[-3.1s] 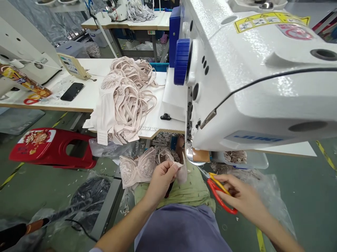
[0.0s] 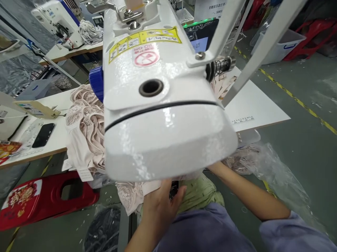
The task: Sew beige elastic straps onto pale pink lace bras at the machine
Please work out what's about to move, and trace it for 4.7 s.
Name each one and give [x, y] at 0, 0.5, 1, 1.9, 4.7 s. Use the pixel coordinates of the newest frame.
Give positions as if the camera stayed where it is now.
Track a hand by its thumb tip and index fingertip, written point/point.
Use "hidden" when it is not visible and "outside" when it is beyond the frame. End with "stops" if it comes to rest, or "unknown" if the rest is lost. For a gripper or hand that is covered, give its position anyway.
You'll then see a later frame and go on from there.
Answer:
pale pink lace bra: [145, 190] [156, 183] [163, 178] [175, 187] [153, 183]
left hand: [179, 185]/[171, 164] [181, 185]/[166, 163] [180, 184]/[167, 162] [154, 182]/[150, 178] [128, 206]/[125, 207]
right hand: [182, 138]/[179, 137] [187, 146]/[186, 147] [189, 158]/[190, 158] [216, 184]/[215, 192] [145, 181]/[148, 173]

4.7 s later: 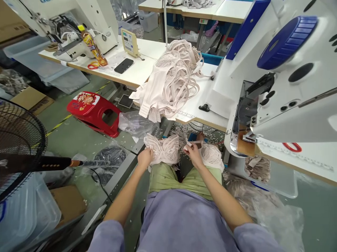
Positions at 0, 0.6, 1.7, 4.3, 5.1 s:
pale pink lace bra: [182, 152] [247, 184] [222, 155] [204, 146] [225, 161]
beige elastic strap: [193, 143] [285, 193] [290, 228] hidden hidden
left hand: [154, 153]/[152, 152] [262, 179]/[250, 188] [257, 190]/[252, 196] [245, 154]/[248, 150] [246, 151]/[250, 150]
right hand: [179, 145]/[181, 142] [317, 239]/[272, 233] [255, 199]/[254, 188] unknown

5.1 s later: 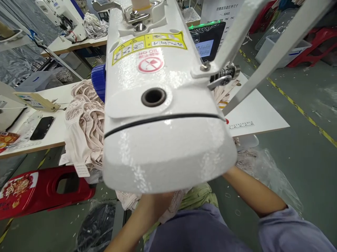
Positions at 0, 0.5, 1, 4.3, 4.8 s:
pale pink lace bra: [158, 202] [175, 184] [175, 183] [171, 184] [178, 196]
left hand: [174, 173]/[181, 165] [168, 175]/[171, 172] [169, 172]/[175, 168] [170, 167]/[168, 166] [190, 203]/[183, 206]

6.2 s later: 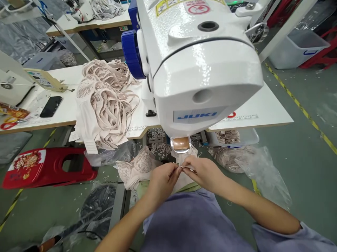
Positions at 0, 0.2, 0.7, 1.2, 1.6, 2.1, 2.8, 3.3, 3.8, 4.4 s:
pale pink lace bra: [158, 172] [158, 172] [157, 172] [159, 170] [155, 169] [155, 167] [160, 169] [161, 164] [166, 166] [170, 158]
beige elastic strap: [185, 168] [185, 167] [177, 169] [177, 172] [179, 168] [180, 173] [190, 158] [192, 161] [186, 148] [181, 147]
left hand: [179, 167]/[179, 176] [179, 169]/[177, 177] [173, 171]/[175, 174] [173, 171]/[176, 176] [176, 162]/[176, 163] [176, 164]/[179, 169] [179, 163]/[184, 164] [181, 162]/[186, 160] [177, 150]/[176, 152] [168, 153]/[180, 145]
right hand: [184, 168]/[184, 169] [182, 168]/[180, 171] [182, 182]/[181, 185] [181, 179]/[182, 184] [180, 169]/[175, 171] [182, 173]/[178, 178] [186, 159]/[186, 166] [189, 165]/[186, 171] [185, 149]/[184, 153] [185, 140]/[196, 147]

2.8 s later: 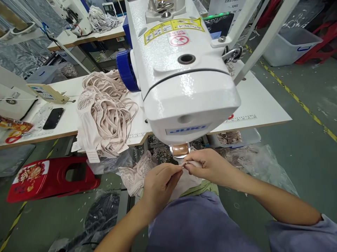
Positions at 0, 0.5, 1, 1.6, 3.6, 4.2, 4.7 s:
pale pink lace bra: [161, 176] [161, 172] [166, 173] [170, 165] [151, 172] [153, 167] [168, 163]
beige elastic strap: [190, 164] [192, 167] [185, 154] [180, 153] hidden hidden hidden
left hand: [179, 170]/[183, 170] [181, 168]/[185, 166] [177, 157]/[176, 158] [168, 160]/[179, 151] [176, 156]/[179, 151] [177, 154]/[179, 152] [172, 155]/[177, 152]
right hand: [186, 165]/[186, 172] [189, 171]/[187, 177] [185, 155]/[184, 159] [184, 146]/[195, 153] unknown

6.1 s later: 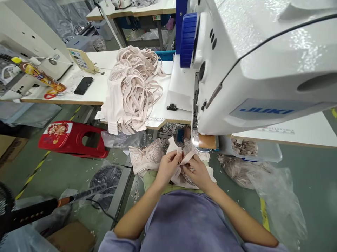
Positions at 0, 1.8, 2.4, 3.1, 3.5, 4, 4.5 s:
red and yellow scissors: hidden hidden [207, 171] [207, 172] [203, 170] [237, 160] [279, 122]
pale pink lace bra: [168, 162] [178, 162] [176, 162] [172, 160] [170, 159] [180, 163] [181, 166]
beige elastic strap: [186, 158] [189, 157] hidden hidden hidden [183, 141] hidden
left hand: [180, 154]/[183, 159] [190, 153]/[190, 160] [192, 155]/[193, 160] [189, 153]/[188, 161] [187, 153]/[185, 161] [181, 151]/[183, 150] [181, 154]/[181, 159]

